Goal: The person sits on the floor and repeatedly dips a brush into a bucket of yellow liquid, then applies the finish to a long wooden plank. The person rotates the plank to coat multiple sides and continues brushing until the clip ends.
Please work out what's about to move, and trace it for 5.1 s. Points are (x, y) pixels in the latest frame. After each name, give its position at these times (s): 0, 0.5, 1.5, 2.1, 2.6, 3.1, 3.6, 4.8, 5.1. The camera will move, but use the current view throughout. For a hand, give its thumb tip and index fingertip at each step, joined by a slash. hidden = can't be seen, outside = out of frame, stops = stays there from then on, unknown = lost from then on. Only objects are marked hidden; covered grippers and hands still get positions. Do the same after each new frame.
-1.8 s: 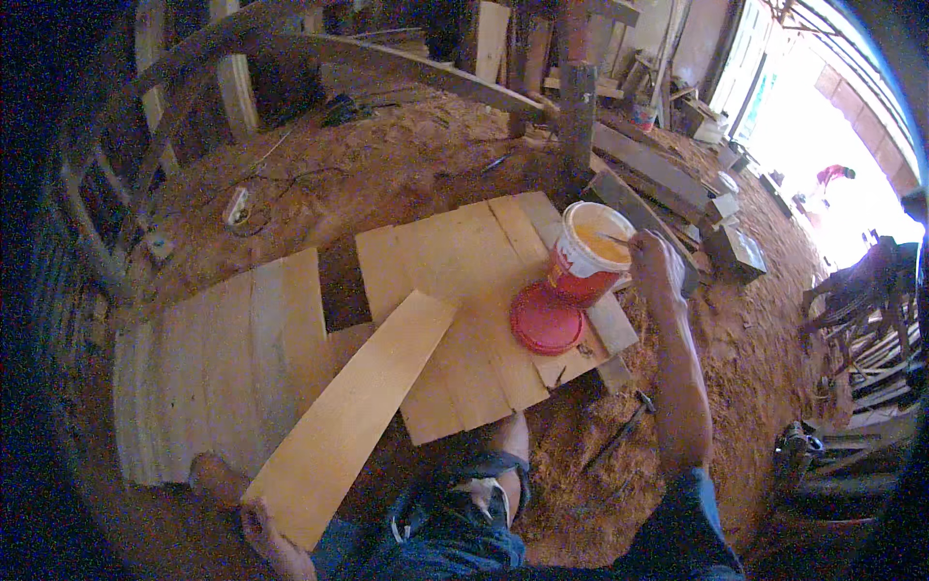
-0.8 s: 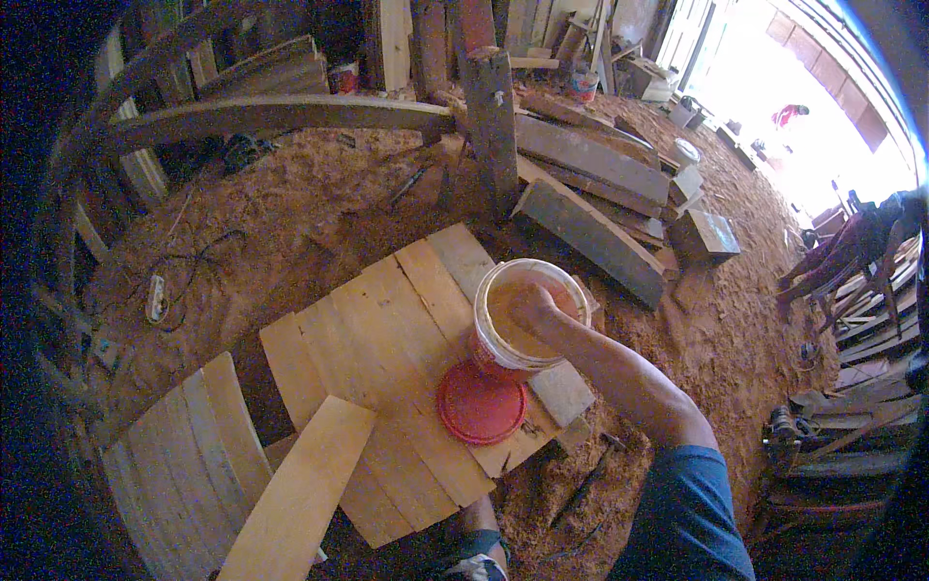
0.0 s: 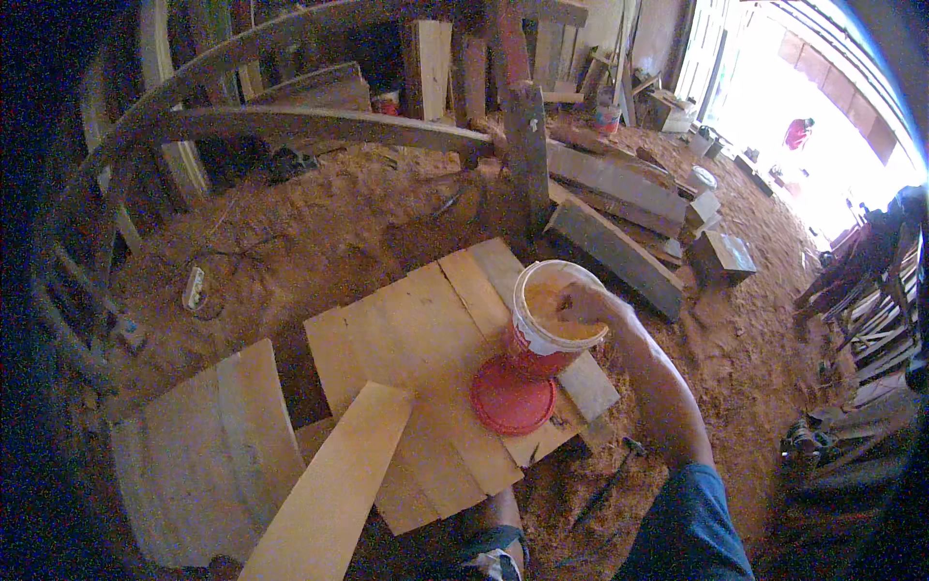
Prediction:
long light wooden plank: (341, 472) (355, 548) (325, 535) (320, 537) (321, 529) (319, 542) (316, 552) (316, 504) (313, 505)
small thin applicator brush: (562, 305) (595, 300) (381, 472) (353, 515) (359, 482) outside outside (389, 407) (397, 377)
left hand: outside/(256, 580) outside outside outside outside outside outside outside outside
right hand: (561, 310)/(557, 306) (600, 316)/(602, 312) (408, 490)/(405, 480) (375, 538)/(365, 525) (381, 497)/(382, 491) outside outside (406, 422)/(408, 414) (405, 385)/(408, 383)

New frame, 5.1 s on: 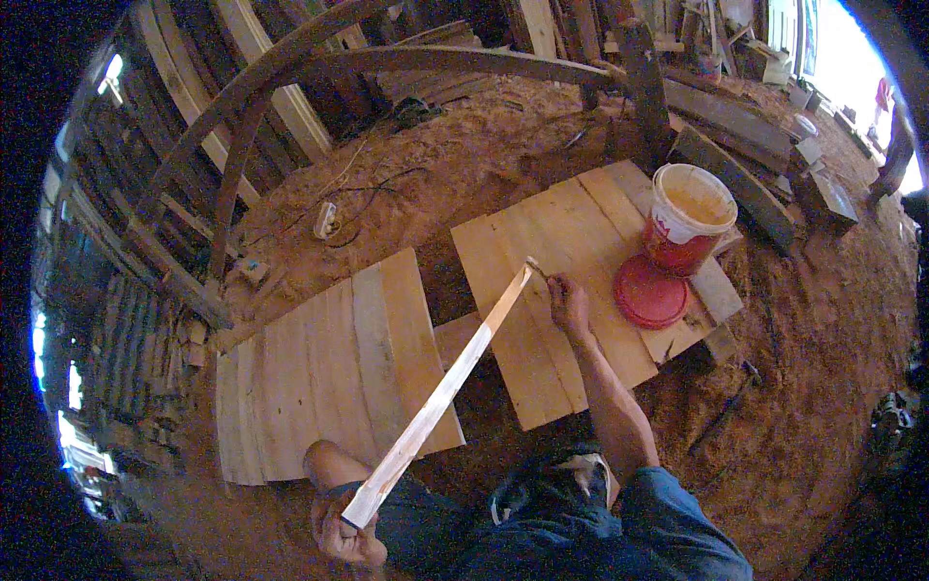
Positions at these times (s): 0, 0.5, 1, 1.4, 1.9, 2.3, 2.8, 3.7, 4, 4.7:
long light wooden plank: (444, 388) (442, 390) (439, 380) (437, 380) (434, 381) (436, 385) (436, 386) (440, 389) (444, 391) (444, 410)
small thin applicator brush: (540, 272) (481, 368) (538, 264) (542, 267) (543, 265) (543, 280) (539, 291) (538, 290) (515, 326) (439, 501)
left hand: (364, 518)/(342, 505) (354, 519)/(332, 505) (353, 502)/(335, 490) (349, 501)/(324, 490) (335, 510)/(311, 507) (320, 506)/(308, 501) (347, 511)/(324, 500) (344, 514)/(330, 504) (352, 524)/(334, 506) (368, 521)/(356, 498)
right hand: (548, 279)/(550, 280) (505, 379)/(504, 378) (548, 277)/(545, 272) (554, 277)/(551, 273) (551, 271)/(549, 266) (553, 293)/(552, 288) (551, 303)/(551, 298) (551, 304)/(550, 301) (531, 353)/(527, 353) (481, 501)/(472, 497)

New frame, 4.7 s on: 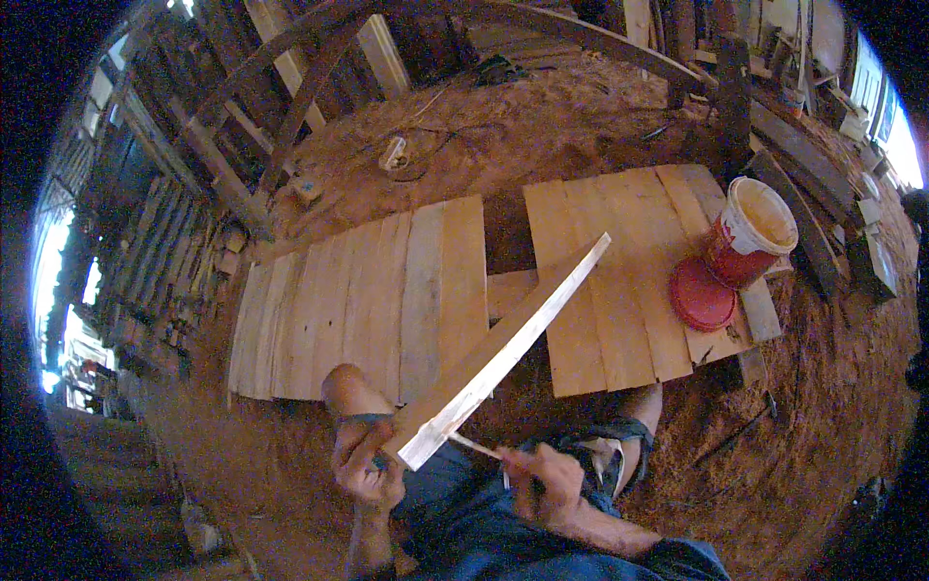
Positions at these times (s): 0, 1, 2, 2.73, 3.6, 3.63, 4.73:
small thin applicator brush: (473, 444) (500, 421) (541, 369) (543, 363) (535, 374) stops
right hand: (515, 453)/(509, 447) (525, 440)/(515, 443) (573, 386)/(572, 385) (569, 380)/(565, 380) (561, 386)/(557, 392) (560, 387)/(557, 393) (564, 374)/(561, 379)

